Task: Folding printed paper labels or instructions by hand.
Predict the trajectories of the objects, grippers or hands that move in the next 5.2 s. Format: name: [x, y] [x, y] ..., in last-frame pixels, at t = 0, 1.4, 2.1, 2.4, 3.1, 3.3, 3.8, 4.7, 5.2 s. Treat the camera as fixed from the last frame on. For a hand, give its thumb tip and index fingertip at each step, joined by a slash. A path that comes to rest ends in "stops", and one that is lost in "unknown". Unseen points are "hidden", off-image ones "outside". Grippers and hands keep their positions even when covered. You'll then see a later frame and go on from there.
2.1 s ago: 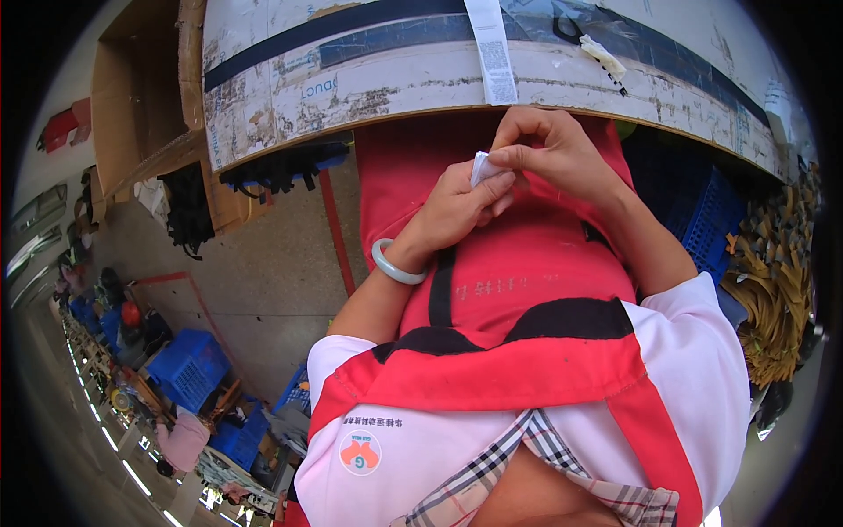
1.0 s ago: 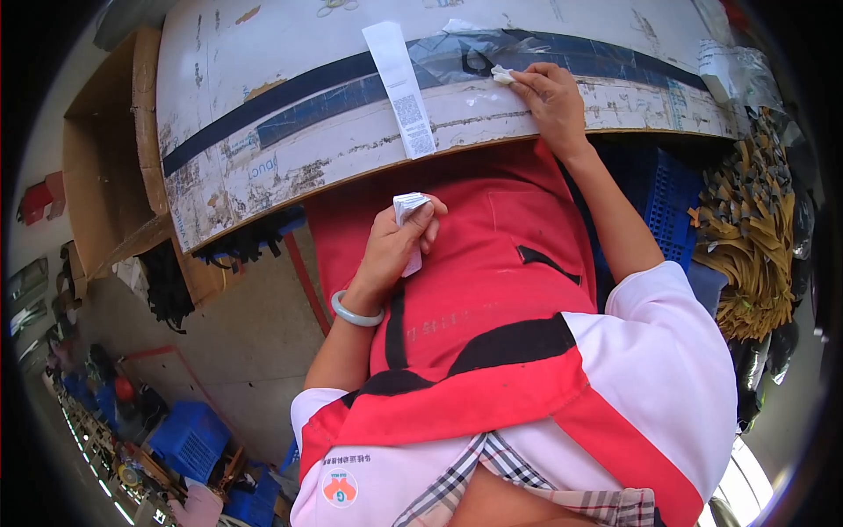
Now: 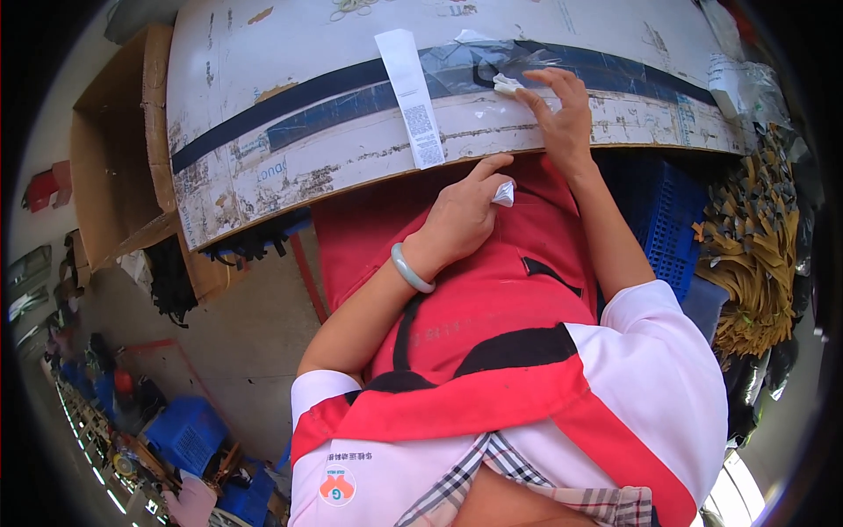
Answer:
bundle of folded white labels: [504, 192] [369, 188] [376, 183] [358, 178] [372, 184] [374, 183] [369, 174] [370, 187] [376, 189]
white printed label: hidden hidden hidden [409, 125] [409, 184] [399, 218] hidden hidden hidden
left hand: [490, 197]/[506, 187] [397, 183]/[392, 167] [395, 176]/[410, 176] [391, 169]/[383, 154] [393, 178]/[393, 168] [390, 167]/[415, 180] [390, 167]/[405, 167] [394, 183]/[395, 175] [392, 179]/[415, 186]
right hand: [523, 92]/[528, 82] [415, 172]/[412, 163] [410, 119]/[399, 101] [416, 128]/[410, 118] [414, 174]/[417, 172] [402, 195]/[407, 197] [416, 95]/[412, 85] [409, 177]/[412, 176] [404, 137]/[398, 129]

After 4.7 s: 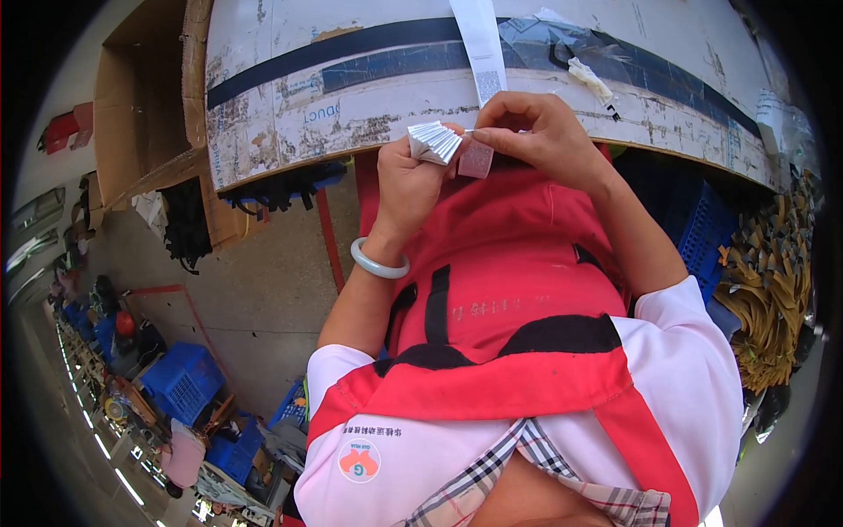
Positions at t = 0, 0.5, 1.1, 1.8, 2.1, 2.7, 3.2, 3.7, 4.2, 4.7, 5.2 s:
bundle of folded white labels: [433, 142] [440, 146] [428, 132] [432, 138] [437, 141] [448, 151] [465, 163] [457, 163] [450, 149] [425, 123] [432, 130]
white printed label: hidden hidden [465, 128] [474, 149] [475, 151] [459, 190] hidden hidden hidden hidden hidden
white printed label: hidden hidden hidden hidden hidden hidden hidden hidden hidden [482, 69] [471, 129]
left hand: [460, 142]/[462, 135] [460, 138]/[479, 150] [455, 129]/[454, 116] [464, 137]/[463, 130] [465, 140]/[466, 133] [471, 150]/[485, 160] [490, 165]/[486, 188] [478, 164]/[491, 178] [479, 149]/[489, 155] [451, 119]/[454, 110] [456, 132]/[459, 121]
right hand: [481, 139]/[482, 138] [477, 98]/[470, 89] [481, 119]/[475, 110] [482, 131]/[480, 130] [483, 138]/[480, 135] [475, 146]/[470, 139] [477, 164]/[481, 161] [582, 78]/[586, 67] [483, 59]/[481, 46] [487, 68]/[480, 59] [486, 118]/[482, 104]

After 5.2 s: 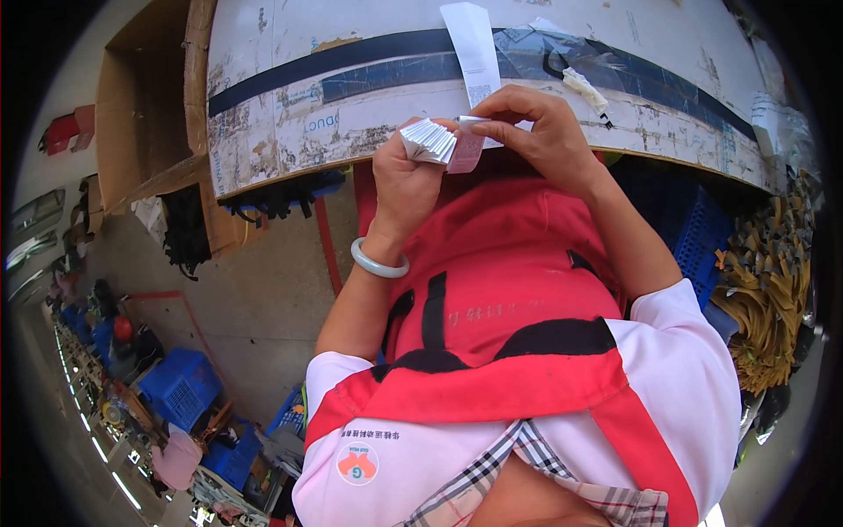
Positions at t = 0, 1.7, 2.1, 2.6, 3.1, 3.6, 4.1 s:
white printed label: hidden hidden [463, 107] [458, 145] [471, 194] hidden hidden
left hand: [452, 143]/[455, 132] [445, 143]/[470, 152] [448, 130]/[440, 115] [454, 146]/[450, 132] [447, 135]/[464, 149] [456, 149]/[472, 153] [454, 135]/[444, 113]
right hand: [480, 129]/[476, 115] [466, 112]/[460, 101] [473, 101]/[469, 94] [473, 136]/[470, 123] [474, 161]/[471, 165] [474, 82]/[467, 71] [476, 128]/[471, 120]

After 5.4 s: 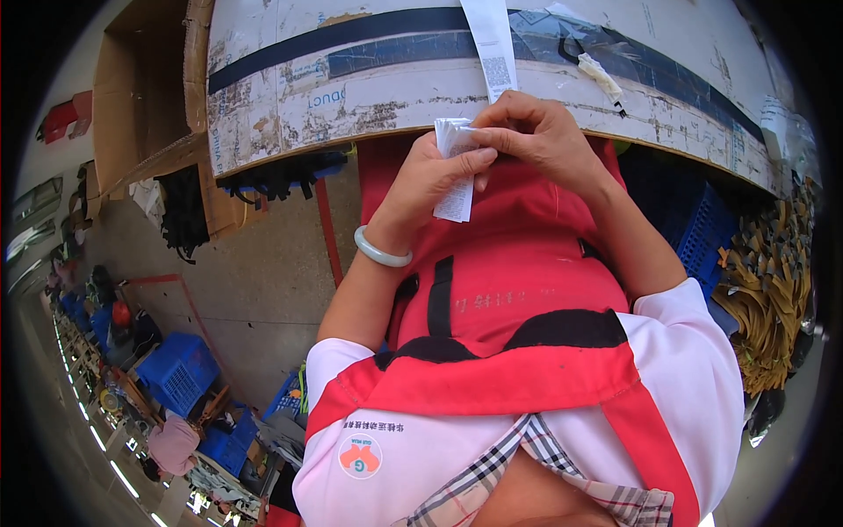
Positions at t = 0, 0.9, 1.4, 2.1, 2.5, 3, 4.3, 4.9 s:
bundle of folded white labels: [452, 137] [456, 146] [471, 159] [427, 66] [473, 26] [449, 82] [443, 128] [446, 134]
left hand: [490, 154]/[489, 152] [485, 156]/[487, 159] [494, 171]/[495, 179] [452, 68]/[466, 70] [465, 33]/[472, 33] [457, 92]/[472, 81] [477, 132]/[478, 116] [483, 138]/[479, 121]
right hand: [481, 134]/[478, 131] [480, 143]/[484, 138] [486, 175]/[478, 148] [525, 59]/[519, 48] [523, 22]/[513, 15] [506, 50]/[501, 30] [504, 120]/[499, 110] [502, 126]/[498, 122]

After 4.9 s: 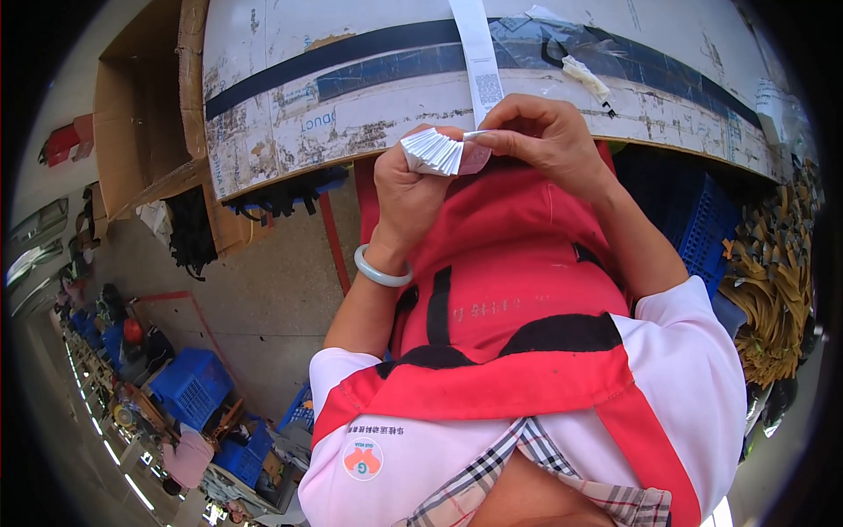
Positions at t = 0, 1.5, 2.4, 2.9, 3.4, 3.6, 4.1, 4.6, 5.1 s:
bundle of folded white labels: [432, 152] [451, 149] [441, 153] [418, 140] [421, 150] [423, 149] [441, 152] [417, 139] [421, 145]
white printed label: [474, 149] [464, 187] hidden hidden hidden hidden hidden hidden hidden
white printed label: hidden hidden hidden [464, 104] [463, 147] [466, 165] [453, 197] hidden hidden
white printed label: hidden hidden hidden hidden hidden hidden hidden [459, 107] [463, 142]
left hand: [469, 152]/[464, 135] [453, 145]/[492, 163] [462, 148]/[477, 156] [443, 123]/[437, 111] [454, 146]/[449, 131] [455, 144]/[457, 141] [469, 152]/[479, 167] [450, 127]/[444, 111] [457, 142]/[453, 124]
right hand: [486, 139]/[483, 135] [476, 153]/[476, 157] [543, 67]/[542, 59] [480, 106]/[475, 98] [473, 139]/[476, 131] [473, 143]/[474, 135] [468, 138]/[463, 136] [477, 110]/[470, 99] [474, 133]/[472, 126]

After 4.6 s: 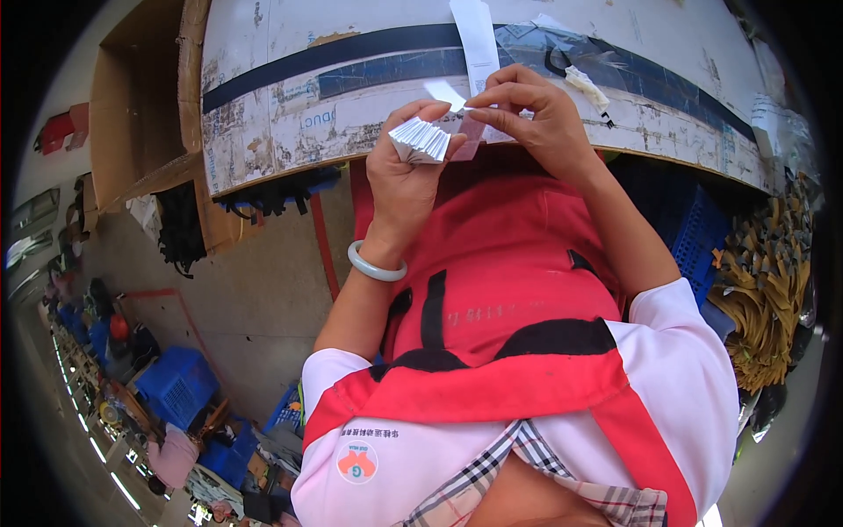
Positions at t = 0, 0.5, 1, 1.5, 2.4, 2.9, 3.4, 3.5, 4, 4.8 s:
bundle of folded white labels: [419, 141] [423, 148] [431, 147] [438, 145] [421, 141] [421, 151] [433, 150] [438, 156] [440, 161] [448, 165]
white printed label: [462, 111] [465, 146] [457, 195] hidden hidden hidden hidden hidden hidden hidden
white printed label: hidden hidden hidden hidden [463, 144] [463, 151] [457, 192] [450, 200] [455, 211] hidden
left hand: [453, 130]/[448, 114] [460, 145]/[455, 128] [452, 132]/[479, 156] [467, 145]/[478, 152] [455, 139]/[450, 123] [455, 145]/[454, 133] [463, 150]/[479, 163] [480, 170]/[478, 170] stops
right hand: [480, 115]/[474, 104] [477, 137]/[475, 130] [468, 157]/[467, 155] [491, 67]/[488, 52] [477, 126]/[470, 114] [474, 139]/[474, 134] [465, 152]/[466, 146] [464, 158]/[464, 152] [465, 167]/[464, 162] [466, 174]/[466, 150]

